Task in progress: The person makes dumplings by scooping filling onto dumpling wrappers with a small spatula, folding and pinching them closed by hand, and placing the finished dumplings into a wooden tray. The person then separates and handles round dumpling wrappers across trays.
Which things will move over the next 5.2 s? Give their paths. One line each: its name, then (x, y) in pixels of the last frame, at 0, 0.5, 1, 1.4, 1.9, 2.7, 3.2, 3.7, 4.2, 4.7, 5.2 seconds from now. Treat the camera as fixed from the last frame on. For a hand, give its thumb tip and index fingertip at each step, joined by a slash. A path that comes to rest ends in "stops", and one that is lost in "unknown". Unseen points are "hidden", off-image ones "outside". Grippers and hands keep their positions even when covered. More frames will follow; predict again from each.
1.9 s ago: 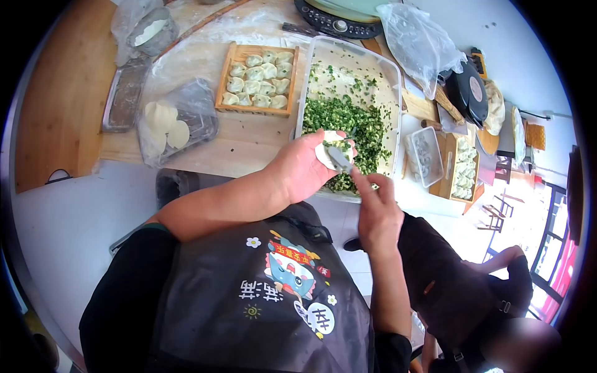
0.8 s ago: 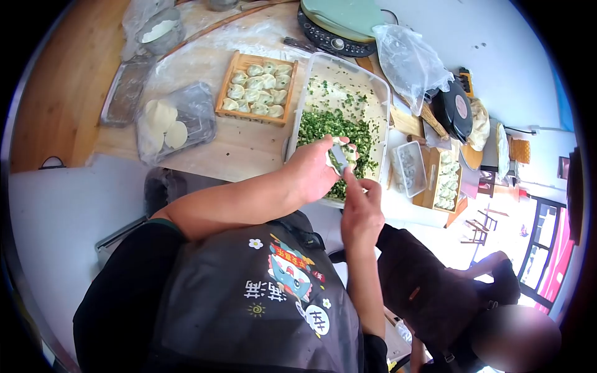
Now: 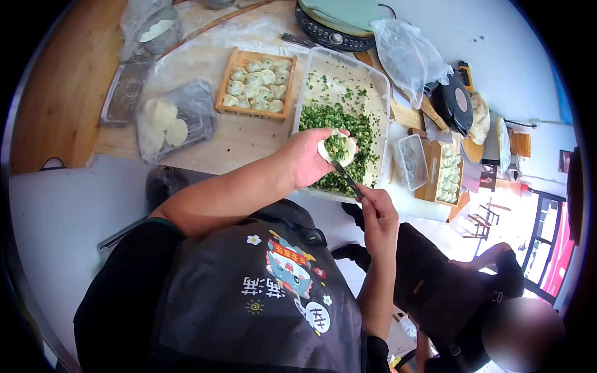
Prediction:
small metal spatula: (350, 182) (350, 198) (338, 176) (338, 184) (360, 167) (394, 178) (385, 162) (373, 111) (336, 42) (379, 67) (434, 87)
round dumpling wrapper: (337, 148) (330, 168) (327, 159) (287, 127) (319, 142) (358, 145) (360, 171) (335, 158) (280, 112) (322, 110) (392, 192)
left hand: (330, 129)/(347, 132) (332, 147)/(348, 158) (320, 137)/(338, 146) (275, 106)/(296, 111) (311, 121)/(328, 124) (343, 111)/(372, 129) (364, 137)/(376, 152) (345, 157)/(360, 146) (267, 125)/(321, 72) (316, 103)/(315, 108) (402, 159)/(402, 188)
right hand: (365, 199)/(361, 185) (372, 211)/(362, 199) (360, 204)/(347, 185) (344, 186)/(340, 183) (368, 176)/(363, 164) (394, 197)/(398, 180) (373, 191)/(380, 183) (343, 149)/(356, 143) (302, 107)/(311, 104) (330, 113)/(339, 106) (427, 179)/(381, 114)

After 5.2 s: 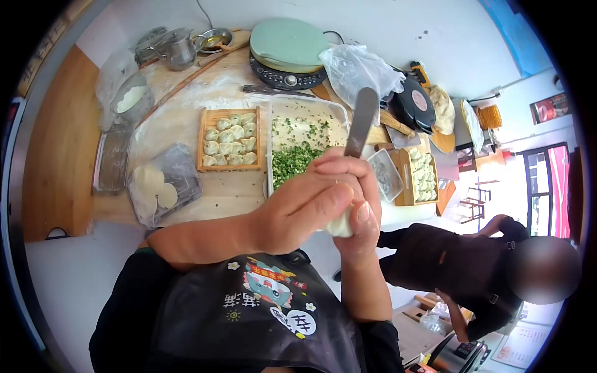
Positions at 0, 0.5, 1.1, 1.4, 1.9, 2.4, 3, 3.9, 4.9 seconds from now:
small metal spatula: (359, 131) (396, 153) (363, 182) (350, 158) (299, 131) (244, 130) (227, 127) (269, 149) (178, 185)
round dumpling wrapper: (340, 222) (361, 228) (342, 195) (331, 181) (291, 157) (259, 146) (238, 160) (198, 117) (211, 124)
left hand: (342, 197)/(351, 216) (376, 200)/(377, 208) (343, 156)/(370, 192) (322, 174)/(341, 178) (262, 160)/(286, 158) (227, 147)/(247, 139) (211, 153)/(219, 146) (190, 121)/(194, 112) (143, 191)/(133, 175)
right hand: (362, 208)/(324, 163) (391, 206)/(367, 174) (354, 201)/(366, 198) (336, 193)/(355, 188) (277, 164)/(293, 159) (243, 164)/(247, 155) (229, 156)/(228, 151) (272, 173)/(272, 155) (171, 193)/(183, 201)

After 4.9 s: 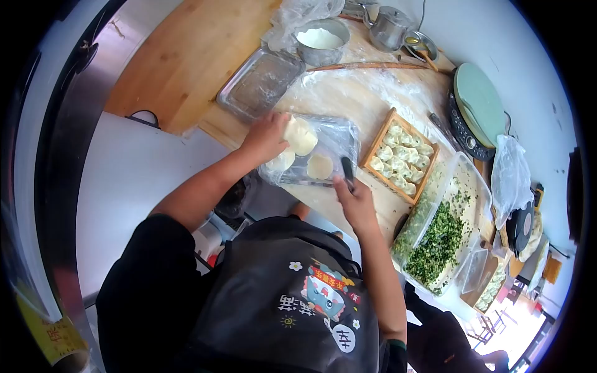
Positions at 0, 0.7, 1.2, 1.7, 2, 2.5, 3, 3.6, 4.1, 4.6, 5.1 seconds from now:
small metal spatula: (349, 174) (321, 141) (352, 145) (358, 169) (361, 182) (365, 204) (397, 234) (426, 264) (434, 267) (442, 269) (451, 279)
round dumpling wrapper: hidden hidden (324, 151) (318, 133) (301, 115) (382, 85) (389, 114) (398, 165) (409, 211) (429, 238) (439, 237)
small stack of dumpling wrappers: (300, 136) (306, 148) (330, 155) (335, 135) (326, 153) (325, 162) stops
left hand: (289, 142)/(289, 119) (304, 139)/(303, 133) (318, 143)/(320, 138) (301, 129)/(310, 127) (282, 97)/(298, 103) (380, 85)/(379, 82) (367, 77)/(364, 76) (395, 146)/(407, 154) (410, 192)/(422, 195) (434, 223)/(441, 225) (443, 223)/(451, 223)
right hand: (338, 178)/(339, 190) (307, 150)/(317, 144) (337, 154)/(336, 154) (346, 143)/(343, 148) (341, 159)/(335, 166) (364, 213)/(360, 208) (420, 269)/(422, 261) (432, 268)/(431, 270) (415, 264)/(415, 265) (447, 274)/(442, 272) (454, 291)/(453, 282)

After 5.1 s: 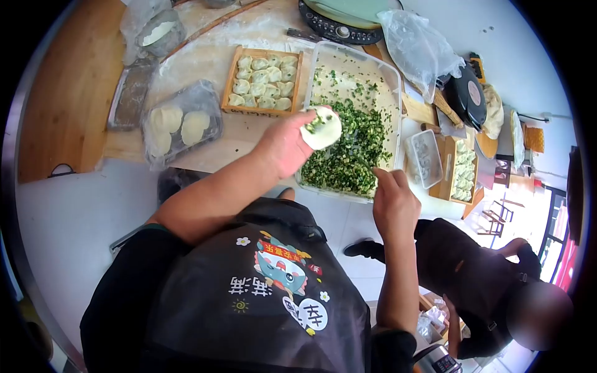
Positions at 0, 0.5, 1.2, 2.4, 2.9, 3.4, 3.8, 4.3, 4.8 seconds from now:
small metal spatula: (371, 171) (326, 177) (352, 151) (325, 174) (361, 172) (379, 178) (393, 163) (408, 132) (439, 44)
round dumpling wrapper: (320, 129) (285, 128) (348, 143) (301, 131) (305, 126) (355, 138) (372, 170) (361, 160) (328, 133)
left hand: (311, 112)/(329, 109) (269, 99)/(296, 104) (334, 121)/(354, 123) (288, 104)/(310, 110) (292, 103)/(315, 104) (335, 106)/(367, 116) (375, 134)/(391, 149) (383, 160)/(396, 161) (294, 174)/(394, 59)
right hand: (384, 184)/(377, 174) (336, 179)/(330, 178) (365, 189)/(360, 163) (339, 176)/(335, 175) (371, 176)/(363, 172) (386, 200)/(388, 182) (384, 192)/(391, 183) (383, 167)/(397, 167) (374, 128)/(384, 121)

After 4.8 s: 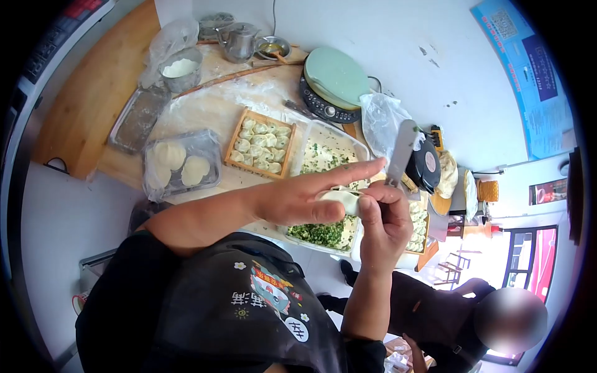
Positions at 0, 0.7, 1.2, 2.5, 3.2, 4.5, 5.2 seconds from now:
small metal spatula: (400, 159) (376, 156) (407, 179) (408, 205) (392, 200) (302, 144) (280, 163)
round dumpling wrapper: (341, 200) (327, 193) (372, 249) (380, 214) (349, 212) (264, 110) (263, 118)
left hand: (343, 216)/(376, 164) (329, 176)/(331, 179) (380, 228)/(382, 234) (384, 201)/(388, 200) (336, 214)/(354, 197) (267, 102)/(269, 101) (174, 141)/(174, 141)
right hand: (362, 199)/(367, 196) (337, 186)/(346, 177) (391, 235)/(369, 199) (385, 219)/(385, 219) (353, 221)/(359, 212) (291, 163)/(291, 153) (286, 180)/(286, 159)

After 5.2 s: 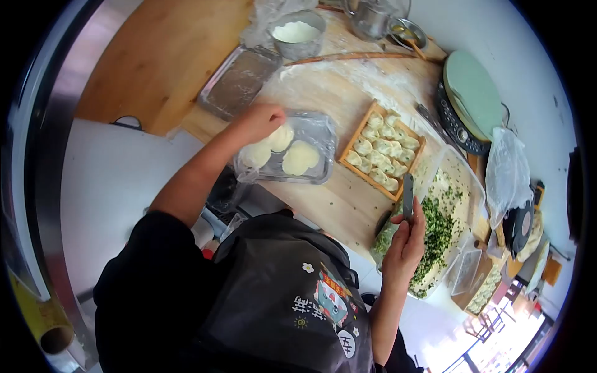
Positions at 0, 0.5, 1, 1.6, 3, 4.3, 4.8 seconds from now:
small metal spatula: (408, 200) (365, 196) (358, 151) (415, 203) (405, 255) (426, 275) (397, 270)
round dumpling wrapper: hidden (303, 151) (335, 167) (378, 91) (383, 200) (425, 243) (405, 222)
left hand: (282, 122)/(282, 121) (296, 146)/(295, 140) (327, 157)/(333, 152) (381, 85)/(377, 80) (392, 182)/(399, 186) (426, 248)/(440, 236) (407, 215)/(421, 210)
right hand: (407, 224)/(416, 199) (367, 218)/(373, 195) (340, 165)/(347, 160) (407, 212)/(400, 207) (413, 267)/(409, 264) (427, 288)/(428, 276) (405, 273)/(399, 269)

